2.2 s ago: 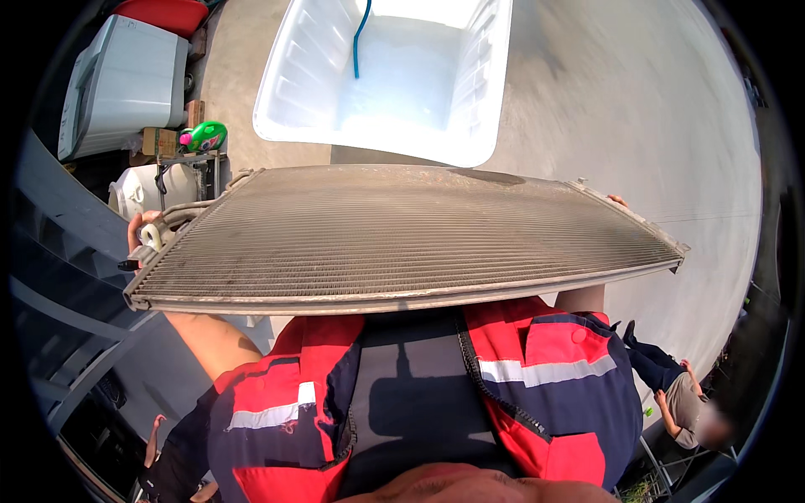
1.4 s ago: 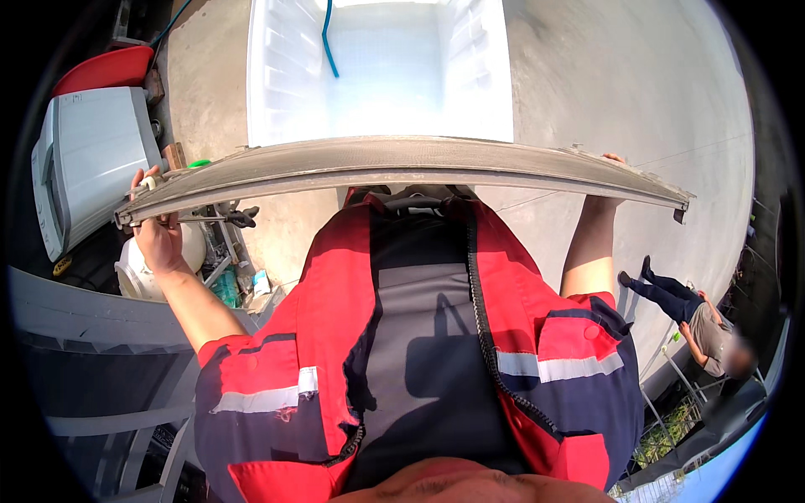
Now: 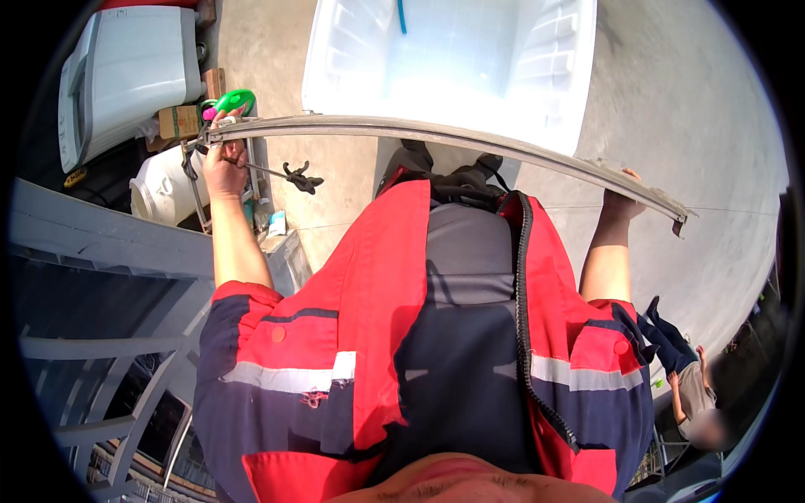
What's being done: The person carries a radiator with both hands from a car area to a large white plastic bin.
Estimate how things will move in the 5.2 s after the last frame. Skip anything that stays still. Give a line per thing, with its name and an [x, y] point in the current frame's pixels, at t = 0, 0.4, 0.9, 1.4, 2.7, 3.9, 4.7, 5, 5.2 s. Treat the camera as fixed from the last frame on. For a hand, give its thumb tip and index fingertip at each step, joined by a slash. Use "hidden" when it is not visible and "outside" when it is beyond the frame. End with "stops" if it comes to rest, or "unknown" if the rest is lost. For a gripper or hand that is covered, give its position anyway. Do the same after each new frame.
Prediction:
dusty flat metal radiator: [440, 133] [440, 137] [466, 141] [470, 136] [467, 137] [474, 139] [466, 136] [448, 126] [447, 125]
left hand: [212, 129]/[223, 111] [220, 133]/[230, 117] [223, 138]/[231, 123] [228, 134]/[231, 118] [217, 134]/[222, 121] [224, 132]/[228, 118] [222, 132]/[226, 118] stops
right hand: [647, 188]/[629, 173] [646, 186]/[630, 171] [634, 175]/[627, 167] [631, 171]/[622, 161] [670, 163]/[666, 162] stops

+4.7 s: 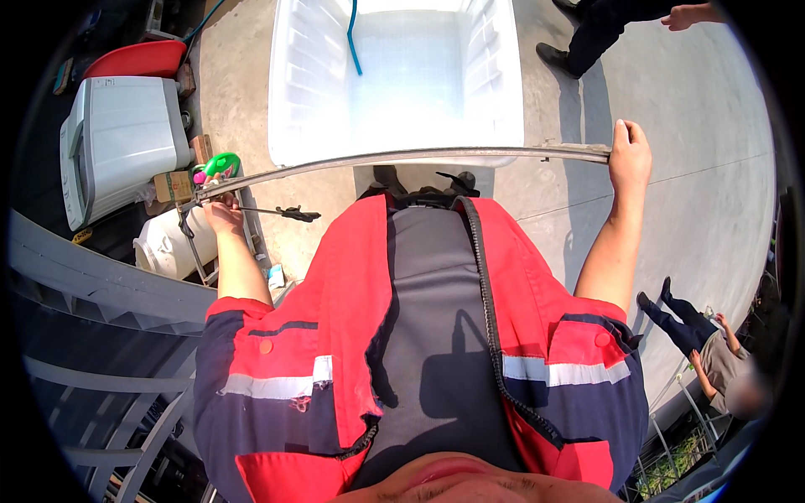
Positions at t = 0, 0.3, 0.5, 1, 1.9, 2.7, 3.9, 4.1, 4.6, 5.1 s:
dusty flat metal radiator: [410, 153] [410, 154] [410, 153] [410, 154] [413, 155] [401, 154] [424, 137] [432, 129] [437, 127] [446, 131]
left hand: [209, 187]/[212, 175] [210, 187]/[212, 175] [205, 187]/[210, 175] [208, 187]/[209, 175] [189, 198]/[198, 186] [193, 151]/[199, 153] [210, 125]/[216, 132] [206, 120]/[212, 123] [214, 113]/[217, 121] [218, 115]/[219, 128]

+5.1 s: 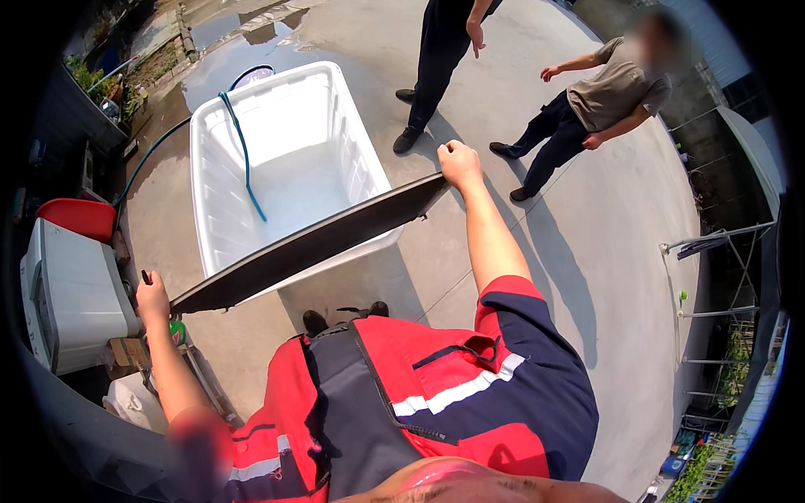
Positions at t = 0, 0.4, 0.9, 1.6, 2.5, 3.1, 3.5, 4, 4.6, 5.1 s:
dusty flat metal radiator: [317, 243] [307, 246] [298, 253] [301, 251] stops
right hand: [444, 147]/[446, 152] [454, 142]/[457, 146] stops

